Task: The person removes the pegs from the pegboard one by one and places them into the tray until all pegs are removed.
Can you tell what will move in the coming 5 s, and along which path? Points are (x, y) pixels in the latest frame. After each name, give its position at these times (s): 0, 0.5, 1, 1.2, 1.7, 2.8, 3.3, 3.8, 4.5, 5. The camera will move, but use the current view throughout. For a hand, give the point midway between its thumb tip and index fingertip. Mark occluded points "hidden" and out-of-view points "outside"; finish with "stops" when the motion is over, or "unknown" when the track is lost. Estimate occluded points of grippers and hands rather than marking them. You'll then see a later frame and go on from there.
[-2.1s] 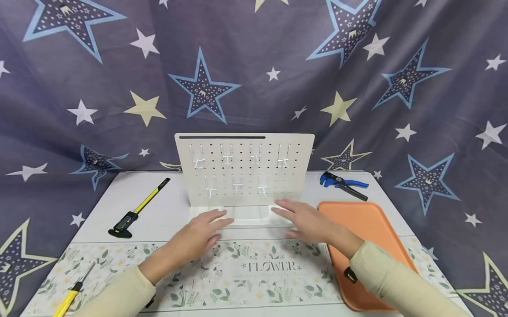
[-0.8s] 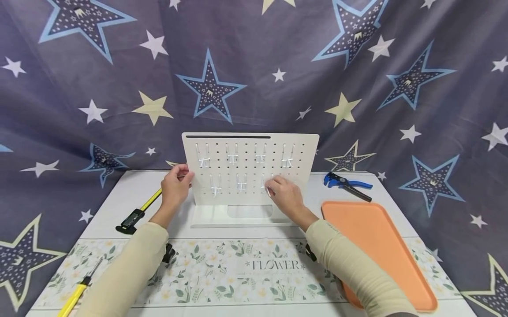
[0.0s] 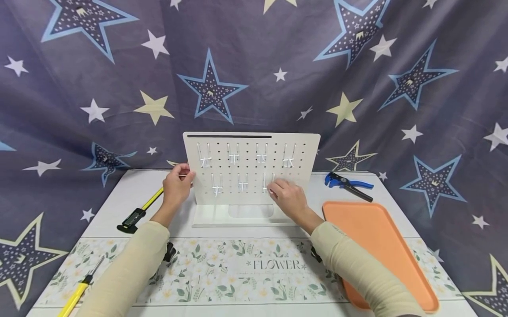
white wire peg hook: (268, 184) (274, 187) (307, 189) (319, 198) (332, 212) stops
right hand: (265, 188) (269, 188) (302, 192) (315, 200) (326, 211) (331, 203) (312, 194) (275, 190) (243, 185) (238, 185)

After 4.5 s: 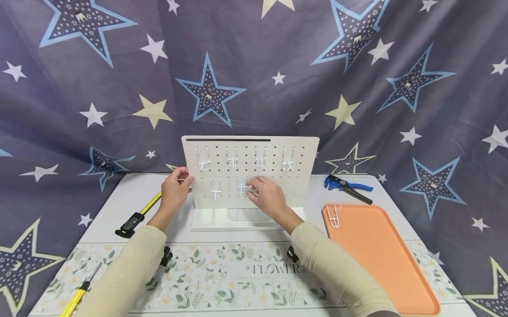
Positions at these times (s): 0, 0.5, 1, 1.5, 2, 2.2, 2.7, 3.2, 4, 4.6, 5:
white wire peg hook: (242, 187) (241, 188) (242, 187) (242, 187) (250, 191) (257, 193) (272, 198) (299, 200) (342, 196) (349, 212) (346, 214)
right hand: (242, 188) (237, 188) (238, 187) (238, 188) (243, 192) (250, 193) (267, 200) (293, 201) (335, 195) (342, 209) (341, 214)

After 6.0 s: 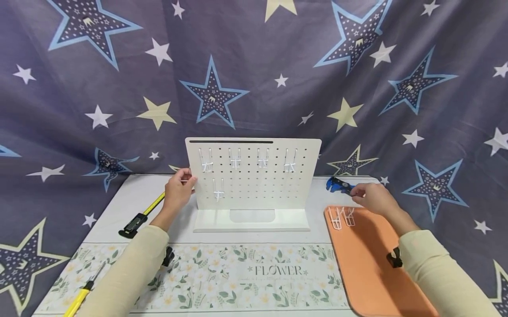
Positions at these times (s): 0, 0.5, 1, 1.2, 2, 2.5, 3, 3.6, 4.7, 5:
white wire peg hook: (219, 189) (219, 189) (219, 189) (219, 189) (219, 189) (217, 191) (217, 191) (218, 192) (276, 196) (297, 199)
right hand: (346, 197) (314, 192) (271, 197) (257, 197) (216, 193) (213, 192) (214, 192) (215, 195) (271, 201) (291, 202)

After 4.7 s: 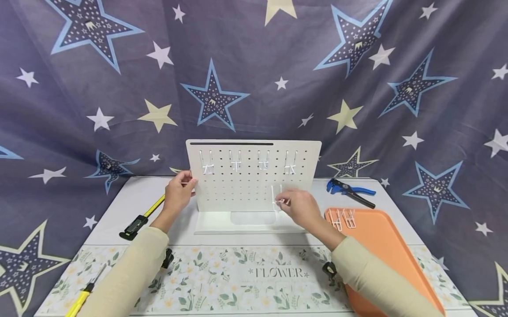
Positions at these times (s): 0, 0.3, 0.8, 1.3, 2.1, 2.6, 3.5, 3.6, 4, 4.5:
white wire peg hook: (277, 198) (297, 200) (328, 194) (355, 198) (365, 219) stops
right hand: (272, 202) (291, 203) (323, 196) (349, 198) (360, 220) (360, 222) (366, 197) (361, 193) (340, 181) (311, 174)

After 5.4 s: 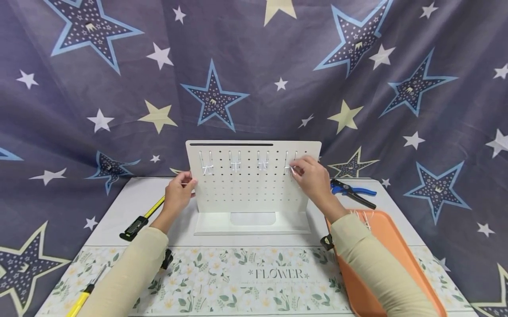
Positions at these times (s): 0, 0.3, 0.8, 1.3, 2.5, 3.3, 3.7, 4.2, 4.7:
white wire peg hook: (290, 163) (291, 163) (291, 164) (307, 169) (375, 198) (380, 221) stops
right hand: (286, 166) (287, 166) (286, 167) (298, 170) (370, 200) (375, 223) (375, 224) (382, 218) (370, 192)

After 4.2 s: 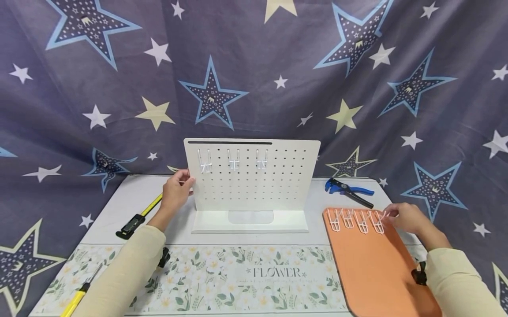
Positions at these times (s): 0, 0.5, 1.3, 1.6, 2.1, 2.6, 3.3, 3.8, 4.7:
white wire peg hook: (262, 160) (262, 160) (262, 160) (262, 160) (262, 160) (261, 160) (269, 165) (291, 173) (331, 221)
right hand: (379, 217) (368, 192) (303, 173) (284, 167) (261, 163) (258, 162) (261, 164) (286, 175) (323, 221)

